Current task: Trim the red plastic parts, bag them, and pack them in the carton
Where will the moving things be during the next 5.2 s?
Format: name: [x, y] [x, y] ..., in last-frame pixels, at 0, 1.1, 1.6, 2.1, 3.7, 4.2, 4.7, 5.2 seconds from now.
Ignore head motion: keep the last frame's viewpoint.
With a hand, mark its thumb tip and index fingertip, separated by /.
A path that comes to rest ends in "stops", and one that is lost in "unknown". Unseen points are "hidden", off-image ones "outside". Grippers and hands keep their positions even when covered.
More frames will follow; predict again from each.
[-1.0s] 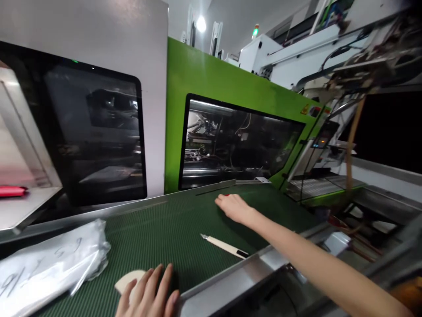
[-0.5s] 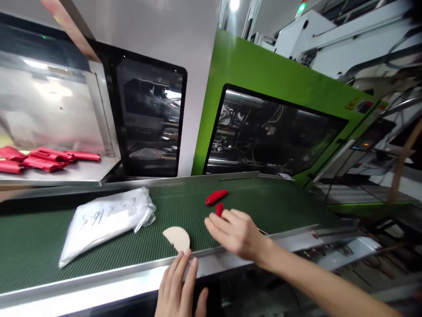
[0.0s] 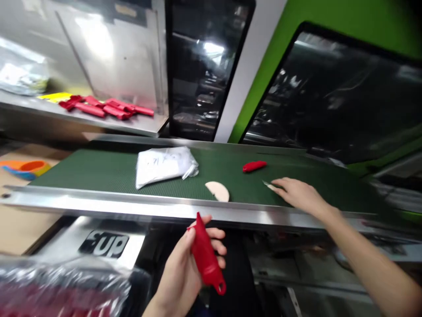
red plastic handle shell: [207, 255] [193, 273] [199, 266] [223, 259] [258, 268] [250, 283] [242, 301] outside
cream-handled trimming knife: [275, 188] outside outside [263, 274] hidden hidden hidden [243, 264]
left hand: [196, 228]/[208, 218] [189, 235]/[201, 233] [190, 239]/[200, 242] [208, 259]/[214, 256] [248, 263]/[242, 250] unknown
right hand: [273, 186]/[268, 185] outside/[205, 308] [215, 314]/[208, 290] [240, 271]/[237, 249] unknown

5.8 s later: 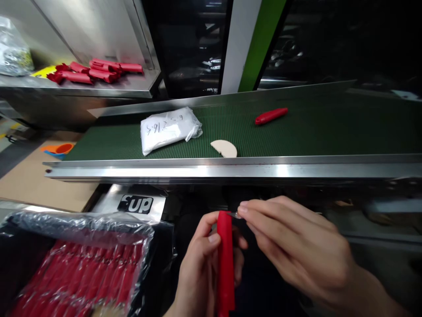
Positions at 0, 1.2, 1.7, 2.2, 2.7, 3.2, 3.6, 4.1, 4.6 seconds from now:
red plastic handle shell: [225, 262] [215, 239] [217, 259] [220, 261] [221, 267] [221, 268] [226, 273] stops
cream-handled trimming knife: [239, 215] [260, 264] [271, 221] [276, 222] [280, 223] [276, 221] [280, 221] [279, 220] [290, 216]
left hand: [216, 229]/[230, 220] [208, 211]/[216, 202] [239, 239]/[227, 224] [243, 243]/[230, 226] [240, 246]/[237, 229] [232, 249]/[244, 231] [229, 235]/[248, 229] [230, 235]/[251, 230] [226, 227]/[268, 260]
right hand: [261, 233]/[242, 215] [255, 282]/[233, 274] [267, 239]/[246, 220] [263, 234]/[243, 219] [272, 234]/[251, 218] [266, 232]/[249, 218] [269, 237]/[250, 225] [270, 236]/[250, 226] [288, 234]/[261, 219]

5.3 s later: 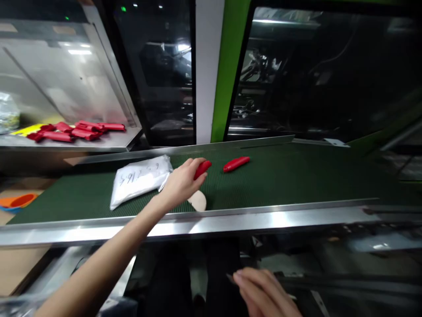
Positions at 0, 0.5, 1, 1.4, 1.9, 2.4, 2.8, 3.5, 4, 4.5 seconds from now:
red plastic handle shell: [202, 168] [203, 181] stops
red plastic handle shell: [236, 164] [239, 161] [223, 256] outside outside outside outside outside outside outside
cream-handled trimming knife: [232, 279] [250, 264] [266, 250] [194, 279] [179, 293] [182, 298] outside outside [223, 315] [225, 315]
left hand: [206, 175]/[205, 165] [244, 166]/[239, 158] [235, 245]/[228, 227] [184, 304]/[191, 292] [164, 314]/[181, 309] [164, 308]/[181, 310] [161, 301]/[179, 295] [154, 271]/[167, 263] outside outside

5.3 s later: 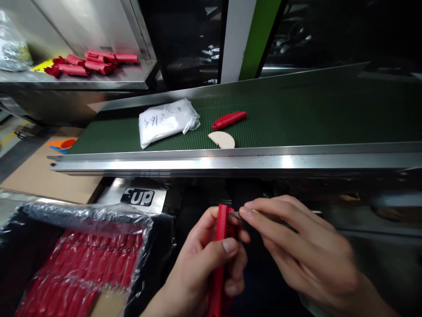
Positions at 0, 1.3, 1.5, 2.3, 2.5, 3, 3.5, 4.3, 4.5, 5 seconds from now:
red plastic handle shell: [219, 260] [221, 287] [239, 304] [182, 226] [174, 221] [167, 217] [162, 206] [159, 228] [158, 227] [149, 209]
cream-handled trimming knife: [270, 213] [289, 208] [293, 203] [222, 250] [205, 253] [194, 242] [269, 129] [267, 141] stops
small clear plastic bag: hidden hidden hidden hidden hidden hidden hidden [183, 127] [182, 123] [147, 176]
left hand: [237, 239]/[239, 224] [222, 238]/[258, 256] [237, 266]/[270, 287] [170, 193]/[189, 184] [161, 192]/[178, 185] [155, 188]/[172, 181] [149, 184]/[164, 176] [150, 212]/[160, 206] [150, 210]/[161, 203] [143, 183]/[156, 182]
right hand: [266, 230]/[244, 216] [274, 233]/[250, 230] [281, 217]/[266, 207] [225, 267]/[194, 265] [204, 270]/[180, 264] [200, 255]/[174, 255] [269, 137]/[261, 130] [186, 126]/[189, 129] [180, 115]/[183, 119] [158, 208]/[149, 213]

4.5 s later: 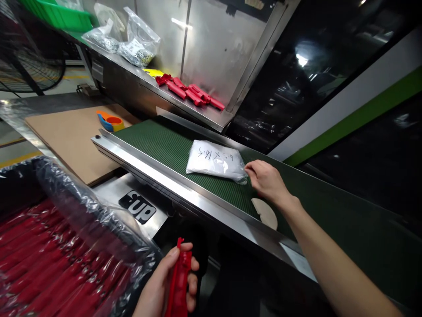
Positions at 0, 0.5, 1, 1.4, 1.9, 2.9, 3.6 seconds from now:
red plastic handle shell: [179, 280] [192, 258] [191, 269] [193, 295] [212, 290] [225, 316] [209, 296]
small clear plastic bag: [243, 175] [217, 225] [221, 278] [222, 287] [246, 272] [216, 263] [201, 292]
left hand: [178, 250]/[189, 245] [204, 226]/[204, 224] [217, 272]/[204, 252] [215, 294]/[202, 265] [218, 295]/[214, 267] [209, 275]/[210, 280] [194, 293]/[200, 298]
right hand: [247, 170]/[245, 172] [219, 275]/[208, 276] [238, 267]/[236, 239] [230, 285]/[233, 297] [238, 294]/[241, 293] outside outside

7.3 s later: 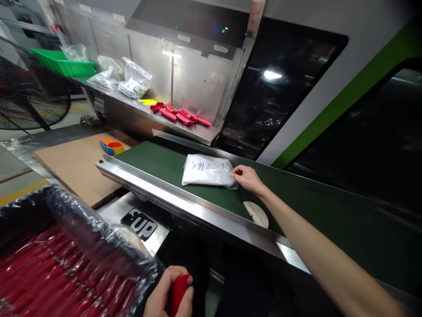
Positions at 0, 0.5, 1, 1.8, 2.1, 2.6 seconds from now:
red plastic handle shell: hidden hidden [196, 300] [224, 306] outside hidden
small clear plastic bag: [232, 180] [227, 180] [238, 254] [251, 308] [259, 308] outside
right hand: [229, 174]/[232, 174] [225, 167]/[227, 169] [243, 242]/[236, 243] outside/[252, 304] outside unknown

